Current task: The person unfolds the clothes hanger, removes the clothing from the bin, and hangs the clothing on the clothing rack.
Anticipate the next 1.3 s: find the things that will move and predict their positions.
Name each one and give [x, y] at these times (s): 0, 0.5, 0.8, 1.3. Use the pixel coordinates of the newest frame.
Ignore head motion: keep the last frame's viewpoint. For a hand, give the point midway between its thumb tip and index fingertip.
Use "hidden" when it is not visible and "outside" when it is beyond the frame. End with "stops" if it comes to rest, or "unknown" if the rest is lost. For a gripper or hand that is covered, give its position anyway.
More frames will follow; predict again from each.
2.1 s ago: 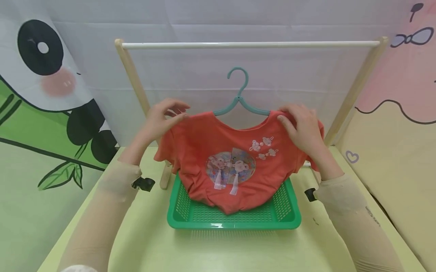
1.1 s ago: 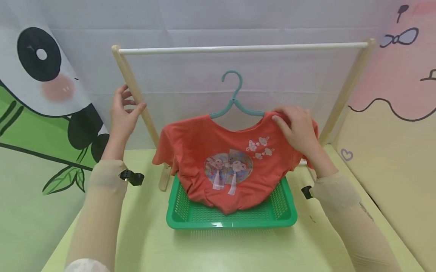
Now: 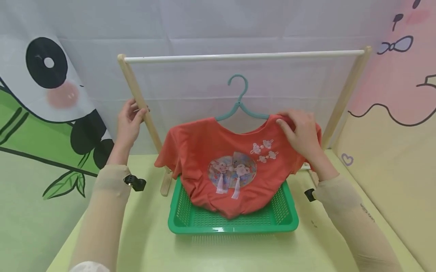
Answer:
red printed T-shirt: [237, 165] [239, 156] [240, 150] hidden
teal plastic clothes hanger: [239, 104] [240, 91] [242, 82] hidden
right hand: [270, 118] [273, 105] [275, 98] unknown

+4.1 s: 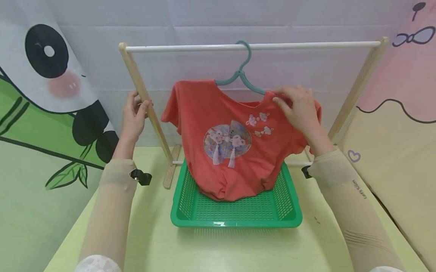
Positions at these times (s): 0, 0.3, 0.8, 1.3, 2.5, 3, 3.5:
teal plastic clothes hanger: [240, 73] [246, 72] [251, 71] stops
right hand: [266, 96] [270, 95] [276, 93] [270, 92] [207, 152] [205, 176] unknown

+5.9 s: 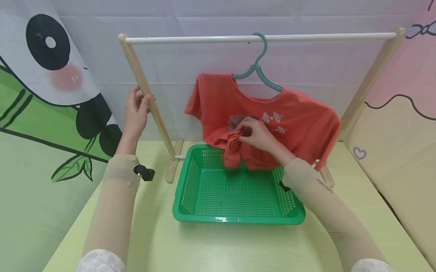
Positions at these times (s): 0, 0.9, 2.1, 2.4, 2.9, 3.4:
red printed T-shirt: [252, 119] [259, 111] [256, 115] stops
right hand: [229, 136] [233, 113] [226, 135] [225, 134] [223, 133] unknown

